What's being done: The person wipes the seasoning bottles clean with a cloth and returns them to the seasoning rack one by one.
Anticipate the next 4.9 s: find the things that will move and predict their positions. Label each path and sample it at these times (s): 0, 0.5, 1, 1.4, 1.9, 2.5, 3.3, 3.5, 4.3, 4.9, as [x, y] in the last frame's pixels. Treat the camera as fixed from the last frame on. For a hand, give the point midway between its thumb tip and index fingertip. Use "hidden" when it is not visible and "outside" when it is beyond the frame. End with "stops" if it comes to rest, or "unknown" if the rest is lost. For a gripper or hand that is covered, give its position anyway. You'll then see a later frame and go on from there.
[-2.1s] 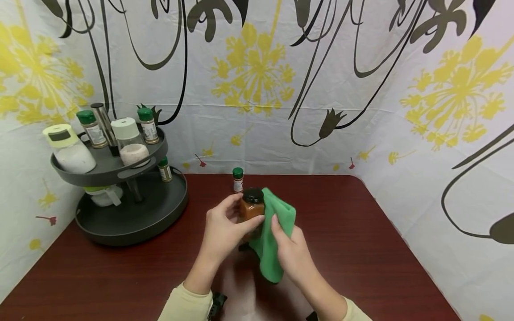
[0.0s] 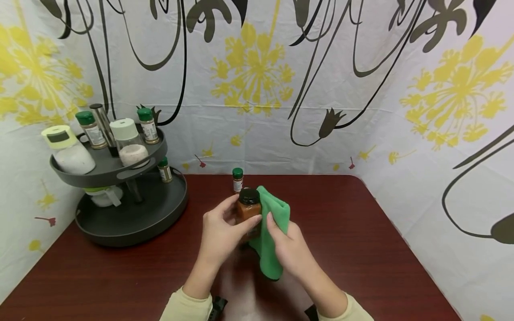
black-capped bottle of orange spice: [249, 210] [249, 210] [247, 210] [251, 212] [248, 207] [253, 209] [241, 202] [239, 201] [234, 199] [240, 205]
green cleaning cloth: [270, 231] [270, 215] [269, 236] [274, 206] [268, 240] [274, 205] [267, 230] [269, 226] [268, 231] [272, 235]
left hand: [255, 204] [255, 203] [252, 203] [256, 205] [252, 200] [259, 202] [247, 194] [242, 193] [237, 193] [244, 200]
right hand: [268, 215] [270, 210] [263, 219] [277, 201] [262, 222] [276, 202] [280, 210] [283, 211] [276, 220] [284, 213]

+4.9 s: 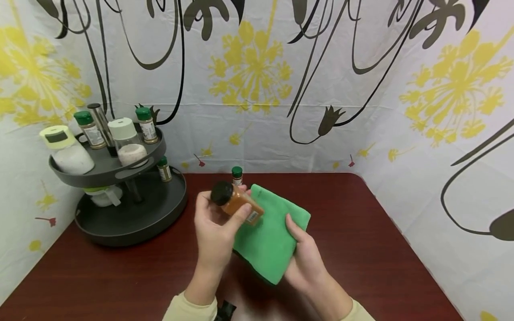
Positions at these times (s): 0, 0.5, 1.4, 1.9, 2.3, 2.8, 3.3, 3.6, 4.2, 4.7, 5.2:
black-capped bottle of orange spice: [238, 203] [236, 205] [252, 209] [247, 202] [225, 185] [180, 180] [168, 180] stops
green cleaning cloth: [271, 234] [271, 237] [279, 226] [278, 228] [271, 228] [273, 233] [268, 237] [268, 236] [267, 236] [279, 223] [290, 215]
left hand: [242, 198] [244, 204] [260, 207] [254, 201] [234, 187] [187, 176] [172, 173] [173, 173] [177, 168] [208, 171] [229, 192]
right hand: [283, 212] [284, 215] [287, 209] [290, 210] [290, 208] [293, 214] [288, 217] [286, 217] [285, 216] [298, 205] [308, 198]

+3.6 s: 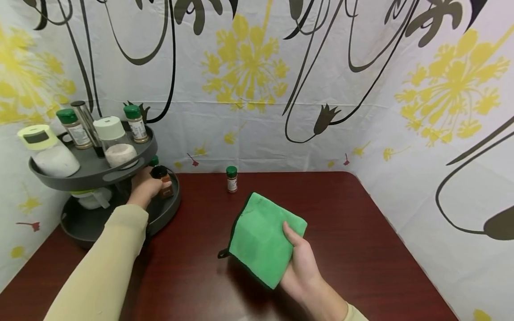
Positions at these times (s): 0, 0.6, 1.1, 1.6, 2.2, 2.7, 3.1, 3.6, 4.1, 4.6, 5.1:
small green-capped spice bottle: [232, 179] [232, 179] [232, 179] [232, 179] [232, 179] [232, 179] [233, 177] [233, 177] [230, 181] [253, 214] [243, 222]
green cleaning cloth: [264, 239] [264, 238] [276, 225] [287, 216] [290, 217] [289, 220] [289, 222] [290, 222] [286, 200] [267, 188] [255, 203]
left hand: [165, 173] [169, 168] [202, 171] [224, 193] [231, 203] [234, 184] [237, 174] [238, 176] [237, 176] [259, 204] [249, 219]
right hand: [283, 219] [282, 218] [294, 206] [305, 199] [305, 202] [303, 206] [304, 208] [304, 207] [299, 188] [269, 188] [259, 212]

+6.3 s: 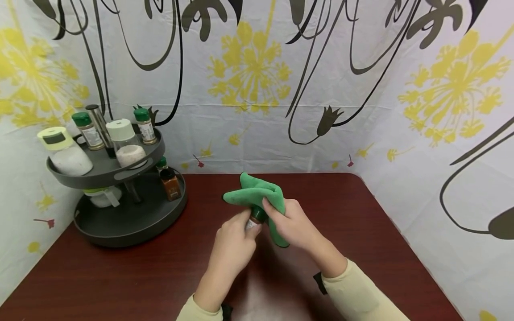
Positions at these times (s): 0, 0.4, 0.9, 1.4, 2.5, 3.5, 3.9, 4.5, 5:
small green-capped spice bottle: [254, 223] [244, 220] [258, 223] [247, 217] [250, 217] [250, 212] [253, 218] [250, 213] [252, 220]
green cleaning cloth: [260, 199] [256, 200] [269, 205] [269, 208] [265, 227] [264, 230] [271, 218] [268, 222] [271, 218]
left hand: [263, 220] [255, 215] [265, 218] [256, 213] [256, 211] [257, 207] [261, 212] [254, 209] [259, 215]
right hand: [266, 209] [264, 214] [281, 192] [281, 194] [265, 218] [263, 219] [276, 204] [270, 214] [277, 205]

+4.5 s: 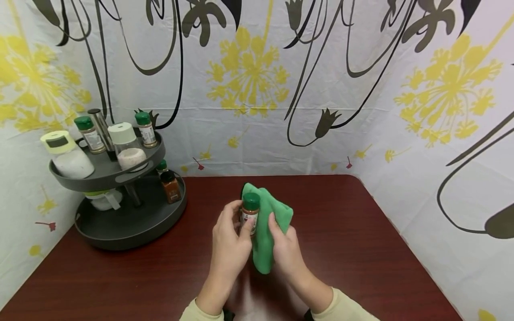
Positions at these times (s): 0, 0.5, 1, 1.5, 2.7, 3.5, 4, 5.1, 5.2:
green cleaning cloth: [267, 223] [270, 218] [268, 214] [265, 224] [265, 230] [266, 222] [266, 227] [273, 207] [274, 205]
left hand: [253, 209] [258, 215] [259, 212] [258, 213] [260, 213] stops
right hand: [269, 214] [276, 206] [270, 210] [268, 212] [267, 217] [265, 217] [266, 218] [280, 195] [281, 195]

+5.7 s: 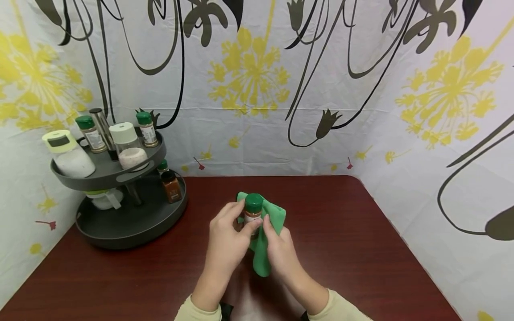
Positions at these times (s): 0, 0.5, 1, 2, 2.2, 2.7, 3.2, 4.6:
green cleaning cloth: [263, 228] [271, 211] [265, 230] [268, 221] [261, 229] [274, 207] [262, 233] [273, 204]
right hand: [265, 215] [278, 201] [268, 211] [269, 210] [264, 215] [281, 197] [266, 216] [282, 193]

